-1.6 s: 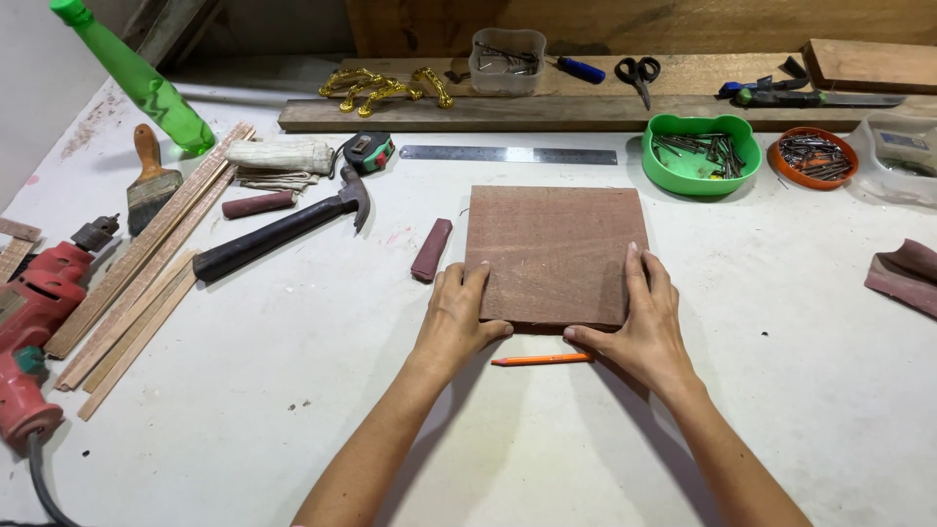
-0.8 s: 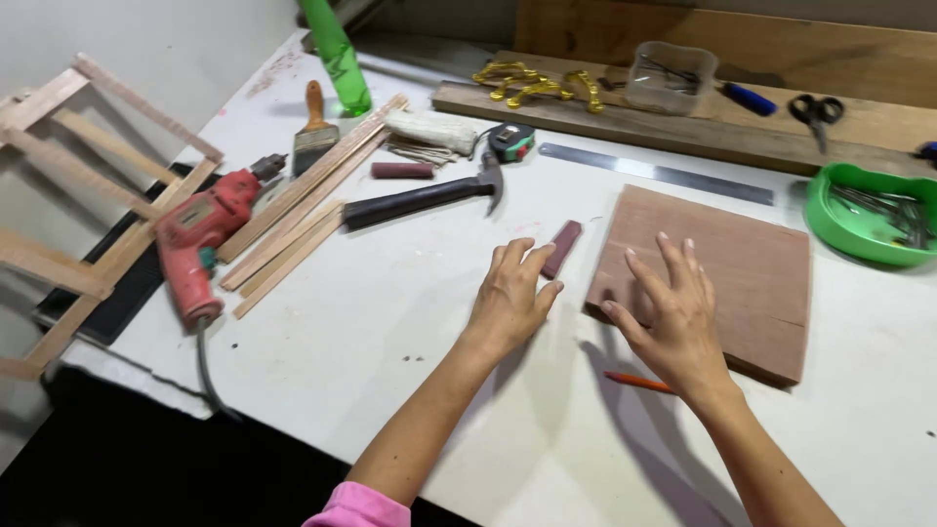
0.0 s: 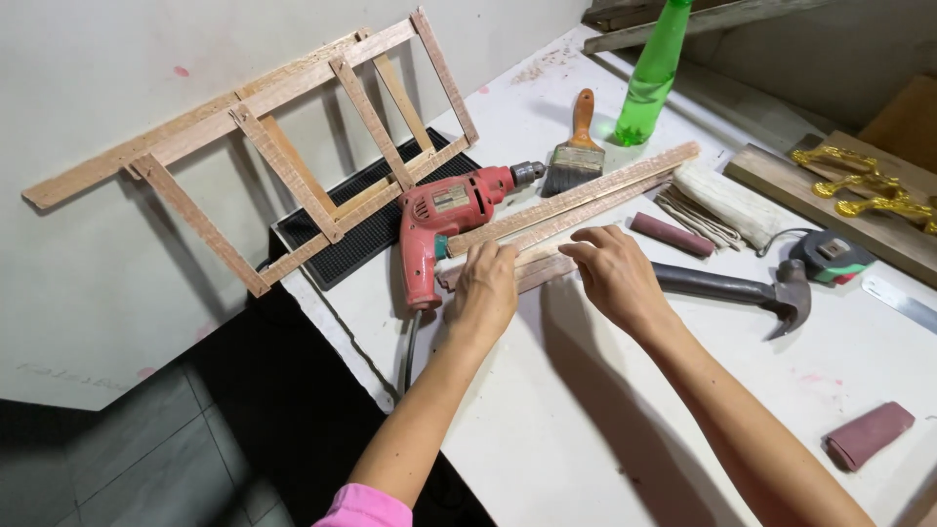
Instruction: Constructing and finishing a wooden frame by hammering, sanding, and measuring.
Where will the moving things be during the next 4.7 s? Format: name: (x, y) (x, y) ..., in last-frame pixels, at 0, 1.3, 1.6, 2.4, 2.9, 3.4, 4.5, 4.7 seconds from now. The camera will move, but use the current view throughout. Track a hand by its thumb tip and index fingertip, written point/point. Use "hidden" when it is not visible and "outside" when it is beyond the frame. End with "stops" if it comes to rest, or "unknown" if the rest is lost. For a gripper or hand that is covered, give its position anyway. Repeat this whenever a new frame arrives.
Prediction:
long pale wooden strip: (564, 222) (558, 214) (605, 230) outside outside outside outside outside
left hand: (504, 268)/(516, 251) (509, 246)/(508, 230) (541, 260)/(545, 244) (918, 430)/outside outside outside outside outside
right hand: (578, 260)/(565, 248) (557, 222)/(542, 216) (625, 237)/(607, 225) outside outside outside outside outside

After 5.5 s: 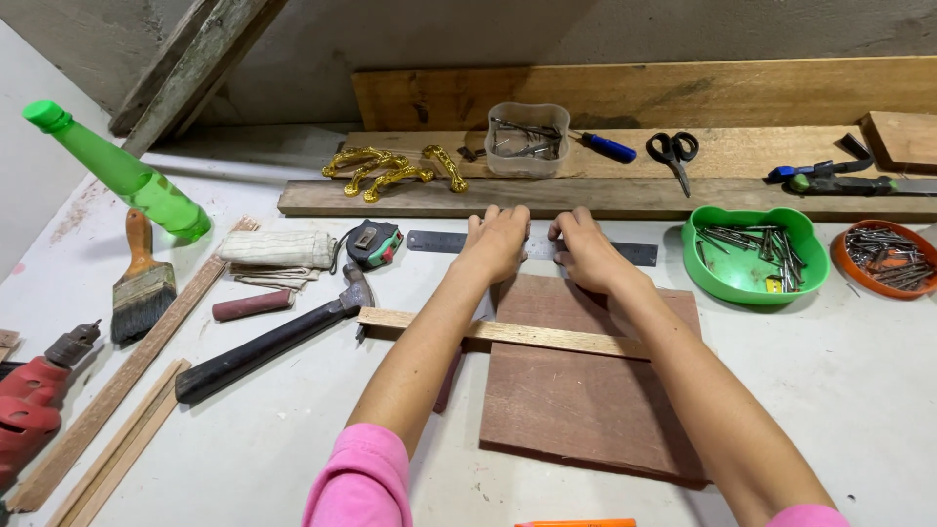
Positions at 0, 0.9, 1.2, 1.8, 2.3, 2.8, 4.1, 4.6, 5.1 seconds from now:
steel ruler: (533, 249) (607, 357) (623, 367) (680, 363) (691, 367) (703, 366) (549, 349) (553, 348) (558, 345)
left hand: (516, 251)/(524, 230) (612, 406)/(630, 371) (615, 408)/(625, 377) (626, 392)/(631, 361) (593, 385)/(591, 360) (589, 376)/(588, 358) (530, 378)/(545, 351) (526, 368)/(540, 348) outside/(581, 517)
right hand: (558, 258)/(555, 235) (656, 412)/(657, 373) (668, 420)/(663, 381) (727, 407)/(725, 369) (737, 408)/(738, 369) (751, 406)/(749, 372) (630, 423)/(632, 374) (634, 421)/(637, 374) (620, 430)/(614, 381)

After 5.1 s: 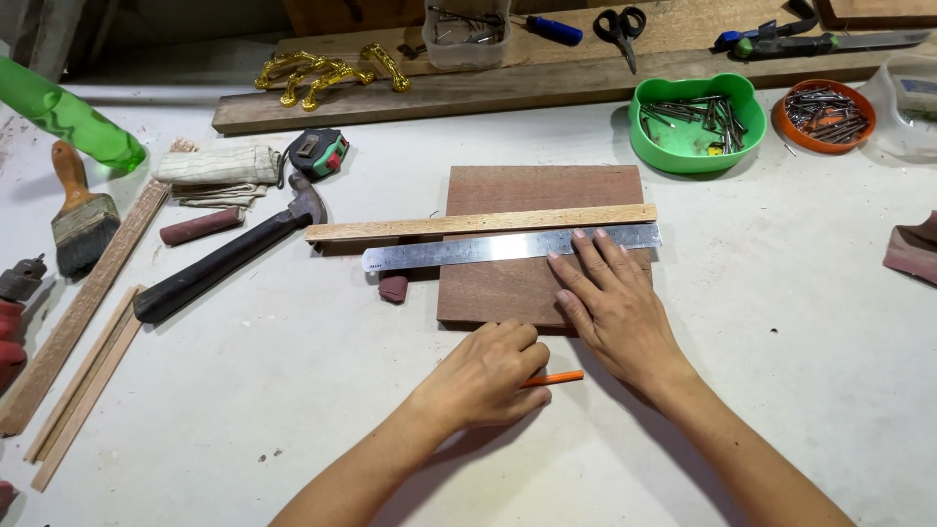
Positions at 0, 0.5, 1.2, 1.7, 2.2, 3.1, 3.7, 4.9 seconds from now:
orange pencil: (534, 382) (498, 260) (486, 228) (461, 194) (450, 211) (435, 215) stops
left hand: (545, 394)/(528, 373) (508, 288)/(498, 265) (509, 260)/(493, 223) (484, 212)/(471, 193) (483, 215)/(476, 212) (467, 217)/(456, 216) stops
right hand: (560, 296)/(554, 256) (558, 299)/(552, 256) (551, 292)/(551, 252) (518, 281)/(517, 236) (506, 279)/(518, 229) (503, 274)/(509, 228) (506, 270)/(496, 227) (539, 269)/(496, 228)

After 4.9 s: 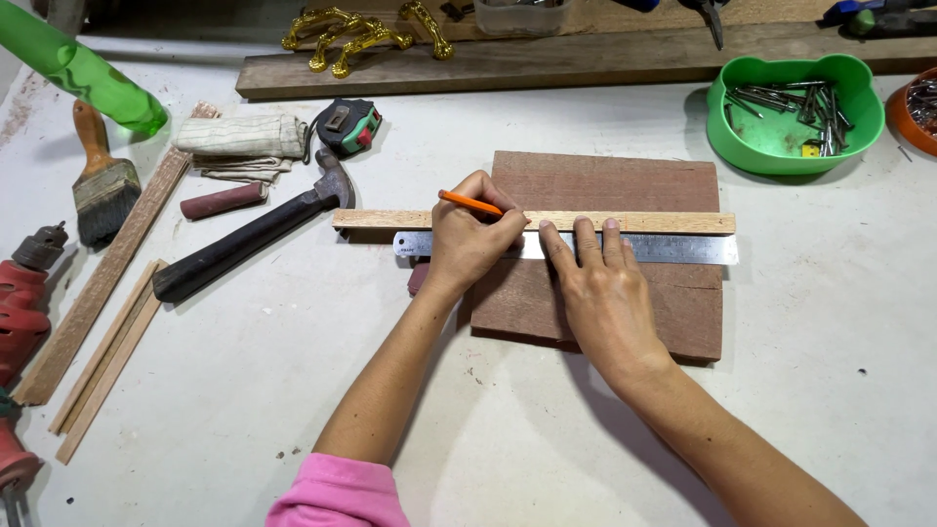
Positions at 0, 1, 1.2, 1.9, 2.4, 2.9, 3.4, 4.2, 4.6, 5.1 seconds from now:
steel ruler: (565, 247) (572, 241) (577, 258) (581, 264) (846, 221) (879, 222) (864, 210) stops
orange pencil: (480, 205) (546, 261) (547, 274) (573, 289) (857, 258) (899, 250) (921, 213) (533, 139) (516, 143) (530, 129)
left hand: (516, 213)/(503, 214) (512, 279)/(512, 275) (518, 290)/(515, 276) (550, 280)/(549, 271) (864, 225)/(862, 229) (912, 211)/(913, 210) (935, 242)/outside (515, 146)/(524, 140) (492, 145)/(505, 138) (415, 203)/(415, 188)
right hand: (592, 272)/(548, 222) (595, 290)/(593, 294) (597, 306)/(592, 283) (631, 296)/(625, 280) outside outside outside (561, 151)/(541, 139) (532, 145)/(516, 135) (422, 197)/(413, 179)

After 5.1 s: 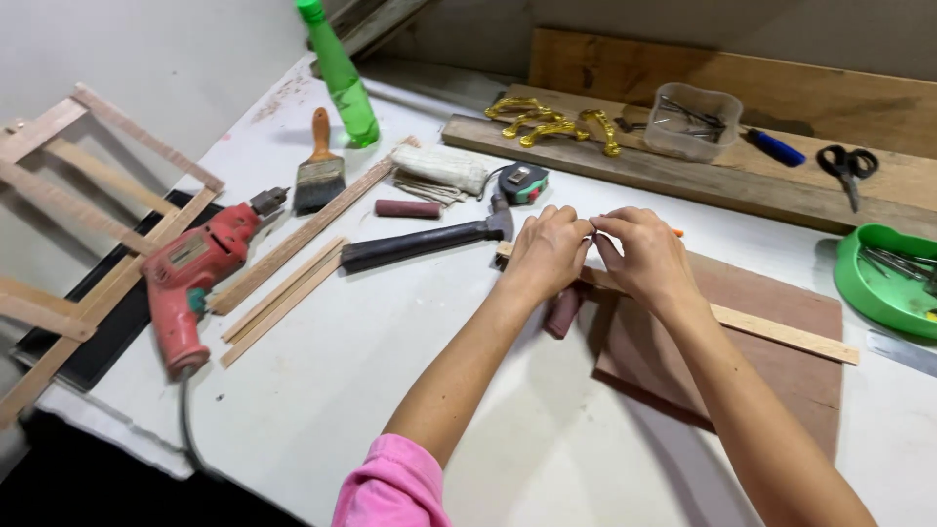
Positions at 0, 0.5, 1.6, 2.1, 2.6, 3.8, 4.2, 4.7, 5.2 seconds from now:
long pale wooden strip: (674, 300) (674, 300) (674, 300) (674, 300) (674, 300) (674, 300) (674, 300) (726, 291) (744, 278)
short pale wooden strip: (286, 297) (286, 297) (278, 265) (308, 276) (462, 288) (690, 370) (688, 361) (686, 343) (698, 346)
left hand: (586, 242)/(590, 231) (367, 302)/(372, 292) (261, 285)/(266, 274) (303, 297)/(304, 289) (448, 308)/(453, 286) (699, 362)/(697, 338) (712, 342)/(702, 300) (710, 318)/(703, 299) (716, 323)/(715, 290)
right hand: (599, 238)/(595, 222) (380, 302)/(368, 290) (306, 276)/(279, 252) (323, 277)/(301, 260) (470, 299)/(453, 266) (713, 373)/(708, 339) (739, 346)/(738, 317) (757, 307)/(755, 290) (768, 298)/(755, 271)

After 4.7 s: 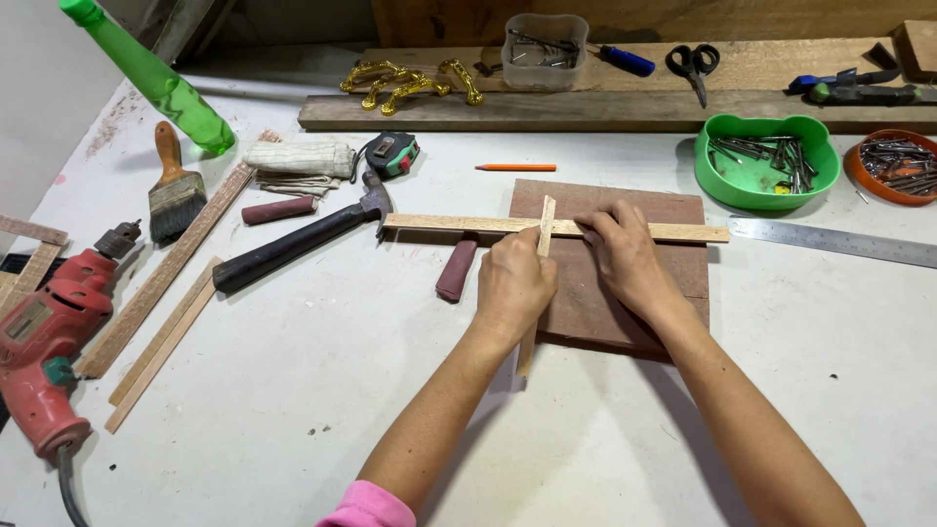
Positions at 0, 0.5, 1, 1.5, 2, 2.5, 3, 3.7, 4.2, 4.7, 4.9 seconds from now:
long pale wooden strip: (556, 227) (571, 211) (572, 209) (565, 208) stops
short pale wooden strip: (536, 287) (551, 286) (549, 287) (540, 261) stops
left hand: (543, 258)/(536, 241) (554, 260)/(549, 229) (551, 254)/(547, 240) (692, 229)/(697, 207) (870, 188)/(901, 177) (872, 170)/(884, 165) (871, 184)/(875, 167) (934, 162)/(923, 153) (827, 177)/(808, 177) (581, 246)/(570, 246) (492, 262)/(484, 263)
right hand: (585, 235)/(581, 219) (595, 223)/(578, 201) (596, 227)/(573, 205) (718, 228)/(714, 190) outside/(928, 171) (936, 197)/(922, 174) (935, 193)/(919, 177) (917, 196)/outside (831, 196)/(853, 178) (599, 259)/(599, 243) (513, 273)/(511, 261)

